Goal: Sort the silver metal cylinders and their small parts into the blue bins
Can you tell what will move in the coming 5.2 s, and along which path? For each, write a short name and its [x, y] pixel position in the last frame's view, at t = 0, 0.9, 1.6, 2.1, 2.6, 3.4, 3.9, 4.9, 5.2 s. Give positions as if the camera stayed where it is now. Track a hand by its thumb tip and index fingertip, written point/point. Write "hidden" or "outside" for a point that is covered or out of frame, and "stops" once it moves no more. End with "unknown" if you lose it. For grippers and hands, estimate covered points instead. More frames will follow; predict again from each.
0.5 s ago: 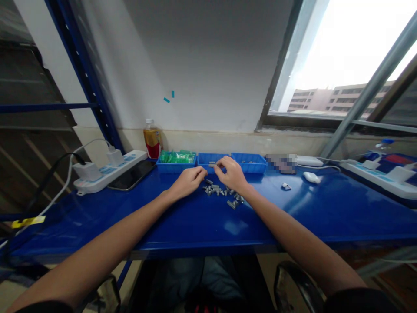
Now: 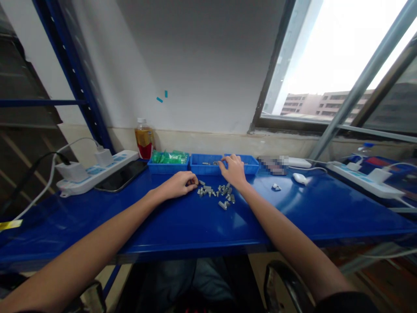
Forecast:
silver metal cylinder: [201, 183] [201, 170] [213, 162] hidden hidden hidden hidden hidden hidden
silver metal cylinder: hidden hidden hidden hidden [199, 173] [198, 171] [205, 165] [206, 167] [219, 159]
left hand: [197, 185]/[197, 186] [200, 174]/[203, 170] [200, 179]/[205, 176] [199, 186]/[197, 186] [198, 174]/[197, 175] [198, 172]/[197, 179] [203, 167]/[203, 168] [204, 171]/[204, 178] [207, 191]/[209, 186]
right hand: [220, 163]/[221, 163] [202, 171]/[204, 180] [215, 161]/[215, 167] [242, 155]/[243, 160] [201, 179]/[200, 175] [201, 173]/[200, 172] [209, 164]/[207, 165] [210, 165]/[208, 167] [216, 160]/[217, 155]

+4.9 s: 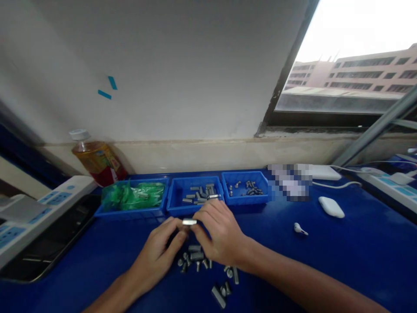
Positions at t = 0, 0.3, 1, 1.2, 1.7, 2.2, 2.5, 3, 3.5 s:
silver metal cylinder: [190, 222] [213, 202] hidden hidden hidden hidden hidden hidden hidden
silver metal cylinder: hidden hidden [178, 239] [179, 247] [189, 239] [196, 227] hidden hidden hidden
left hand: [186, 235]/[187, 241] [190, 279]/[196, 259] [177, 246]/[172, 233] [182, 256]/[174, 232] [188, 252]/[186, 237] [185, 255]/[187, 250] [177, 257]/[178, 251] [179, 251]/[178, 248] [180, 254]/[179, 251]
right hand: [195, 224]/[193, 223] [207, 206]/[209, 193] [176, 252]/[174, 241] [178, 256]/[175, 250] [190, 243]/[192, 244] [200, 231]/[200, 230] [243, 189]/[243, 186] [222, 199]/[224, 193] [190, 238]/[189, 228]

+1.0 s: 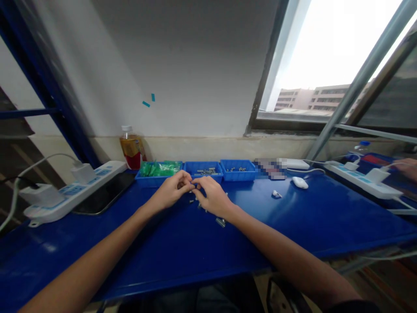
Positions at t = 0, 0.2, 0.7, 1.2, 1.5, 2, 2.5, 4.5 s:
silver metal cylinder: [194, 184] [195, 186] [201, 182] [205, 176] hidden hidden hidden hidden
left hand: [195, 186]/[190, 182] [199, 187]/[192, 181] [202, 187]/[199, 186] [199, 192]/[198, 197] [192, 203]/[191, 201] [194, 196]/[192, 196] [196, 193]/[194, 193] [208, 256]/[222, 248]
right hand: [193, 191]/[191, 186] [195, 191]/[193, 189] [203, 183]/[203, 187] [208, 178]/[207, 180] [235, 162]/[235, 162] [221, 167]/[222, 165] [202, 182]/[201, 179] [205, 185]/[204, 189]

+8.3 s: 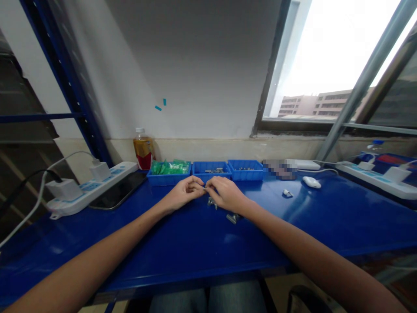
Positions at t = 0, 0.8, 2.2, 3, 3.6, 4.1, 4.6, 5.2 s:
silver metal cylinder: [205, 188] [224, 166] hidden hidden hidden hidden hidden hidden
silver metal cylinder: hidden hidden hidden hidden [210, 198] [208, 191] [207, 188] [205, 187]
left hand: [205, 193]/[203, 187] [207, 194]/[209, 192] [206, 187]/[206, 192] [206, 185]/[206, 194] [212, 201]/[211, 199] [205, 188]/[203, 189] [206, 192]/[207, 189] [207, 194]/[207, 184]
right hand: [208, 190]/[208, 191] [226, 167]/[227, 171] [209, 190]/[208, 189] [210, 187]/[208, 187] [241, 163]/[243, 161] [207, 195]/[206, 191] [209, 188]/[210, 191] [210, 187]/[210, 190]

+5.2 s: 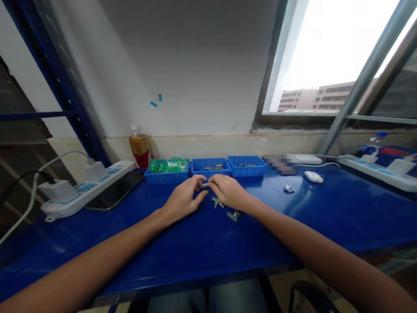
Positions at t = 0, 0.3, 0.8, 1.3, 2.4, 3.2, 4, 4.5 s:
silver metal cylinder: [205, 184] [206, 184] [228, 166] hidden hidden hidden hidden hidden
silver metal cylinder: [215, 200] [215, 200] [215, 200] [209, 193] [207, 185] hidden hidden hidden
silver metal cylinder: hidden hidden hidden hidden hidden hidden [209, 198] [206, 189]
left hand: [207, 192]/[206, 181] [203, 186]/[204, 190] [211, 205]/[221, 198] [207, 193]/[204, 195] [203, 186]/[201, 194] [213, 206]/[219, 203] [208, 199]/[207, 200] [206, 188]/[205, 193]
right hand: [209, 185]/[209, 187] [207, 190]/[206, 182] [228, 168]/[229, 167] [212, 185]/[210, 183] [208, 189]/[207, 186] [244, 170]/[246, 176] [227, 173]/[229, 172] [216, 184]/[215, 175]

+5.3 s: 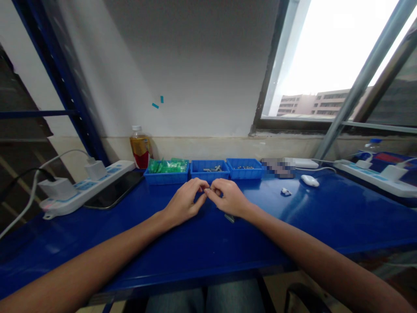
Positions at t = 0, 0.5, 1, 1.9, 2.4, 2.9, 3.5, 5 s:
silver metal cylinder: [205, 190] [208, 188] [219, 174] hidden hidden hidden hidden hidden
left hand: [205, 195]/[208, 190] [206, 189]/[208, 196] [214, 211]/[214, 209] [209, 204]/[210, 202] [208, 198]/[210, 195] [209, 189]/[205, 192] [209, 191]/[206, 190] [213, 207]/[215, 200]
right hand: [206, 190]/[215, 197] [211, 191]/[210, 189] [219, 178]/[221, 176] [238, 164]/[240, 168] [235, 166]/[237, 168] [212, 193]/[209, 190] [213, 191]/[209, 190] [233, 166]/[234, 162]

